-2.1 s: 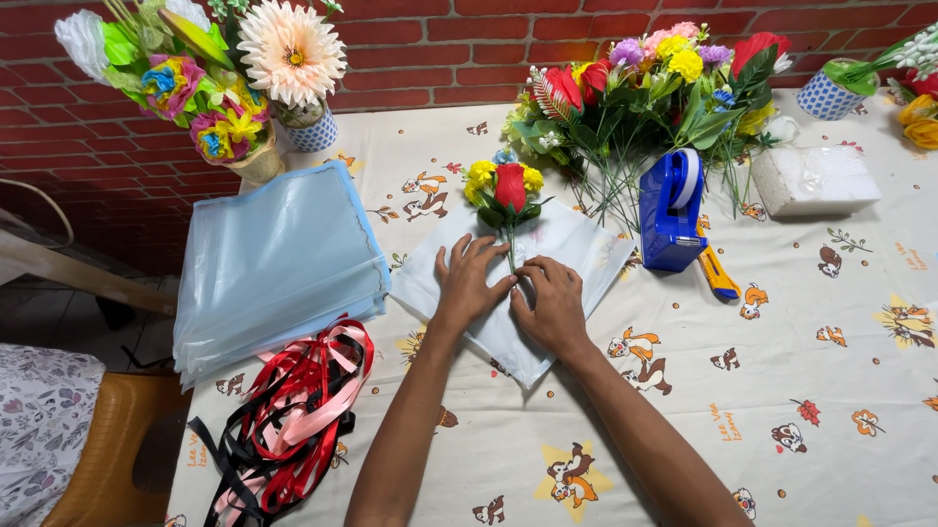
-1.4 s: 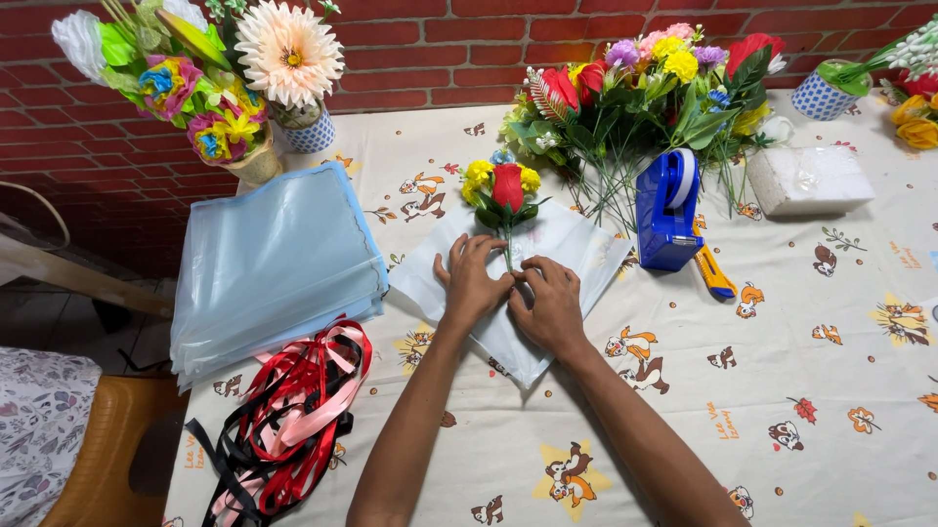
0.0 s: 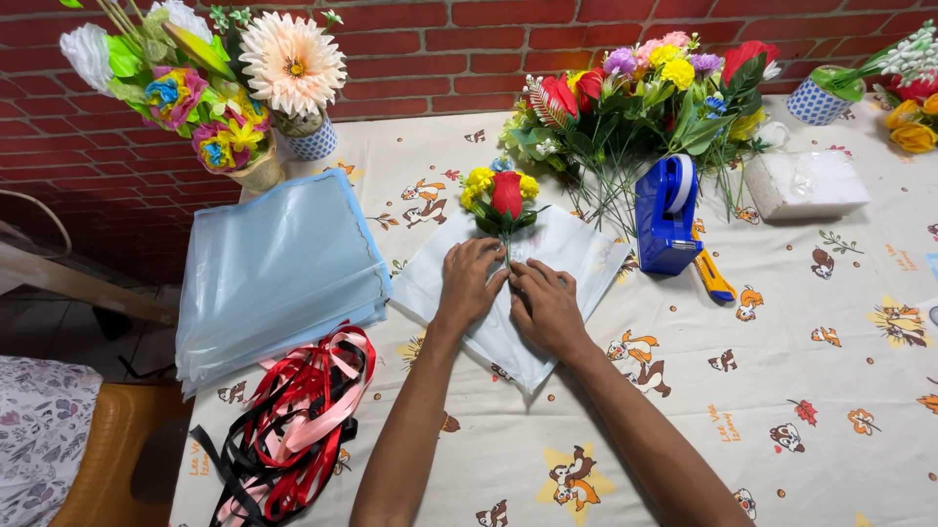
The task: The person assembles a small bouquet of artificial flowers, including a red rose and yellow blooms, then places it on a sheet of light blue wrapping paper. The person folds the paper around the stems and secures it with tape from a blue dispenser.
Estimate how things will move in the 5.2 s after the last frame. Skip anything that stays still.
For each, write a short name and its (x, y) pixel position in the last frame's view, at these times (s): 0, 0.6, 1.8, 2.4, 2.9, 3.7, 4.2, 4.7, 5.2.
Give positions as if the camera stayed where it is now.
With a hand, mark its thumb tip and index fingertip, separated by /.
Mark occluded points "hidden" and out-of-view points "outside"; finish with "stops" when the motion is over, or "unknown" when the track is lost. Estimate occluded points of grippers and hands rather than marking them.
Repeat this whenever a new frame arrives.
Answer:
left hand: (508, 271)/(505, 255) (513, 287)/(513, 247) (516, 294)/(510, 247) (516, 295)/(509, 248) (523, 304)/(510, 253) stops
right hand: (514, 297)/(511, 286) (532, 298)/(515, 287) (529, 296)/(513, 279) (527, 292)/(513, 283) (537, 288)/(520, 271) (688, 225)/(686, 231) (688, 223)/(687, 227) (680, 253)/(677, 264) (700, 262)/(696, 254)

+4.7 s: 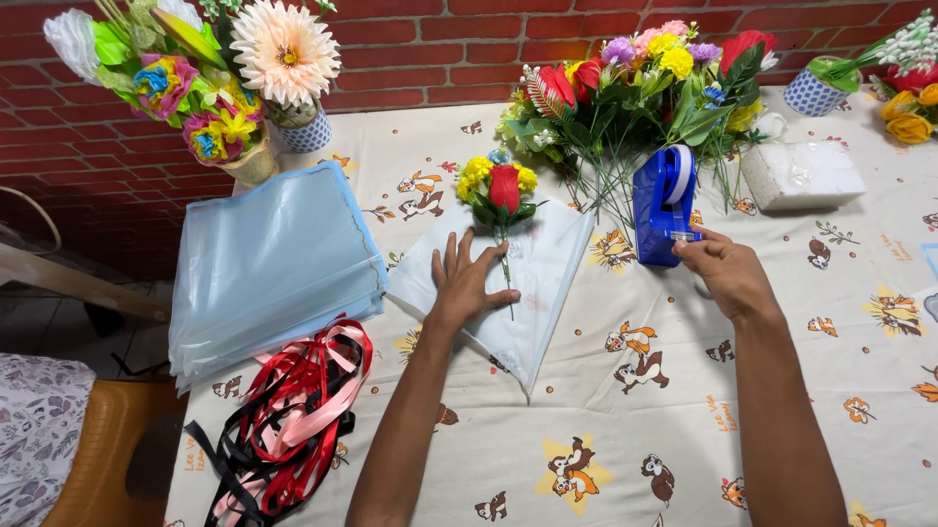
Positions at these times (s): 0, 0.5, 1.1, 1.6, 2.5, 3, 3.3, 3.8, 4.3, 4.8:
piece of clear tape: (679, 242) (694, 248) (527, 260) (509, 254) (506, 264) hidden hidden hidden hidden hidden
left hand: (519, 296)/(506, 249) (519, 297)/(506, 249) (523, 301)/(507, 245) (522, 302)/(508, 245) (521, 301)/(506, 246) (501, 262)/(503, 248) (497, 268)/(503, 247) (500, 267)/(467, 234) (507, 269)/(450, 216) (490, 262)/(453, 215)
right hand: (679, 246)/(676, 257) (699, 255)/(695, 247) (534, 276)/(524, 240) (507, 266)/(512, 246) (508, 267)/(530, 245) (513, 270)/(532, 251) (514, 271)/(530, 252) (511, 269)/(527, 247) (508, 268)/(530, 245) (525, 270)/(534, 251)

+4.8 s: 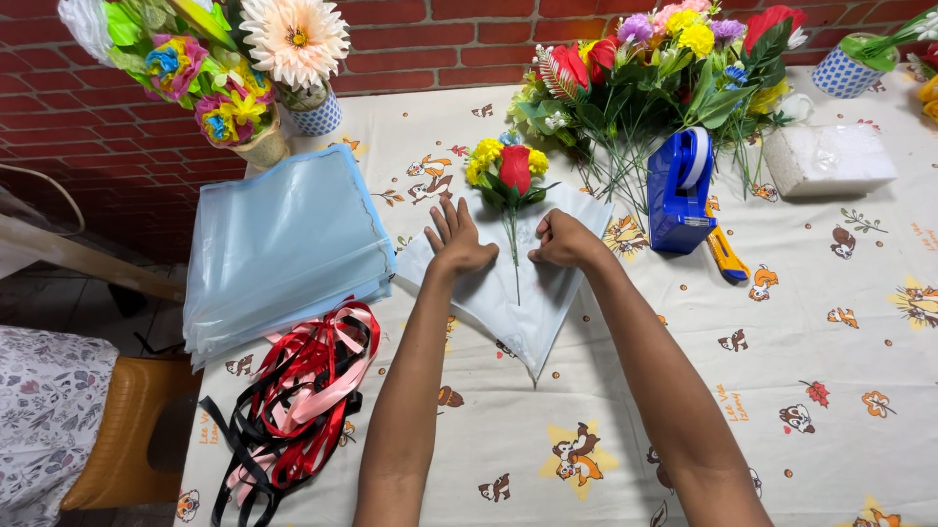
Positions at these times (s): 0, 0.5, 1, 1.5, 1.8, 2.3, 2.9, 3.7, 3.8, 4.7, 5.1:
left hand: (496, 249)/(460, 201) (512, 253)/(458, 202) (513, 256)/(456, 203) (511, 256)/(456, 202) (516, 254)/(457, 201) (510, 250)/(459, 201) (514, 257)/(459, 200) (515, 254)/(458, 201) stops
right hand: (533, 257)/(542, 238) (523, 257)/(541, 237) (523, 258)/(541, 237) (513, 255)/(527, 238) (516, 255)/(535, 238) (525, 258)/(539, 239) (524, 261)/(536, 243) (518, 259)/(536, 239) stops

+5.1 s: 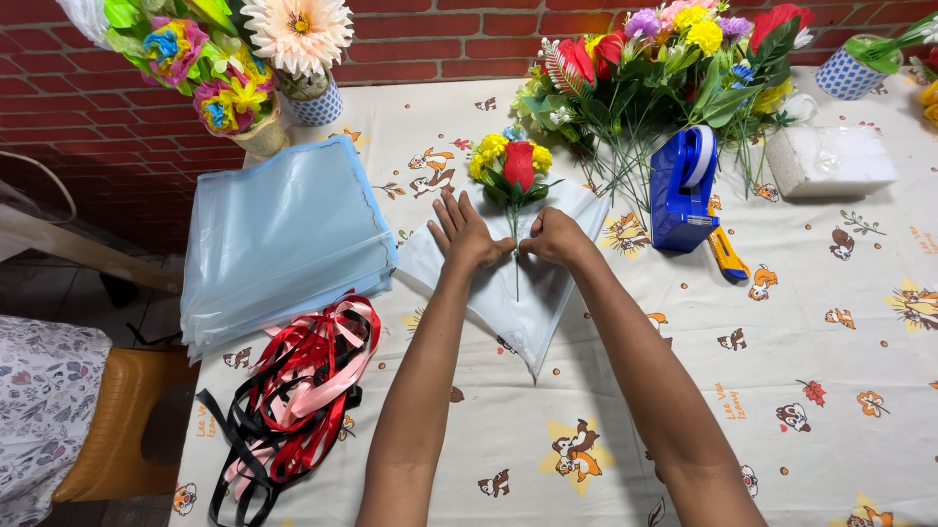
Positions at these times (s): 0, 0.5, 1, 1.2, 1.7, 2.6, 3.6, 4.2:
left hand: (518, 243)/(459, 193) (514, 240)/(460, 193) (516, 243)/(460, 191) (511, 243)/(461, 191) (476, 230)/(480, 191) (543, 351)/(543, 316) (527, 361)/(517, 363) (517, 358)/(515, 354)
right hand: (519, 250)/(537, 234) (521, 248)/(539, 232) (524, 247)/(537, 235) (528, 251)/(537, 236) (540, 241)/(540, 225) (600, 255)/(578, 241) (608, 257)/(590, 242) (605, 246)/(594, 240)

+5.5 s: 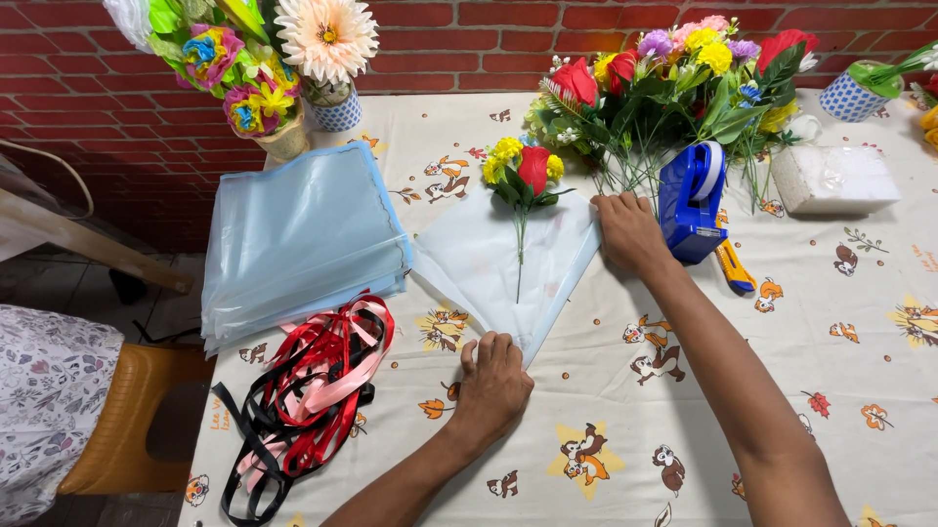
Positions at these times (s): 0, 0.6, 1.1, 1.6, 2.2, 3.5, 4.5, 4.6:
left hand: (519, 370)/(515, 365) (520, 374)/(539, 331) (524, 377)/(543, 334) (525, 375)/(541, 336) (541, 350)/(539, 336) (531, 364)/(558, 286) stops
right hand: (607, 223)/(595, 205) (594, 212)/(601, 202) (578, 278)/(574, 254) (585, 273)/(573, 246) (558, 271)/(586, 226) (559, 270)/(585, 227) (710, 221)/(717, 220) (706, 226)/(711, 222)

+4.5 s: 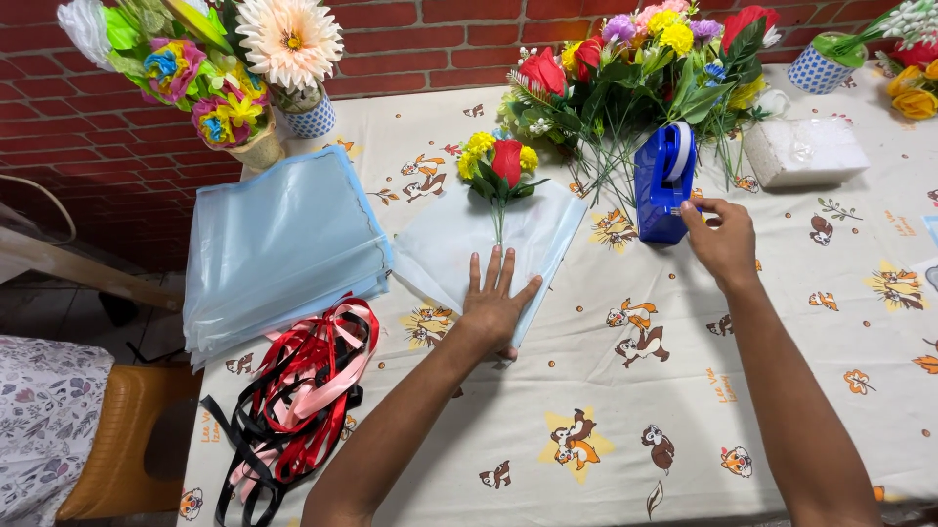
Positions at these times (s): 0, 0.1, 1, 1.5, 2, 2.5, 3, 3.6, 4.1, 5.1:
piece of clear tape: hidden hidden (673, 211) (681, 222) (610, 249) (542, 264) (540, 265) stops
right hand: (683, 204)/(690, 203) (680, 209)/(685, 205) (682, 210)/(683, 221) (685, 228)/(687, 241) (615, 253)/(608, 246) (544, 267)/(543, 263) (541, 267)/(539, 268) (541, 267)/(539, 267) (544, 274)/(540, 270) (534, 260)/(543, 252)

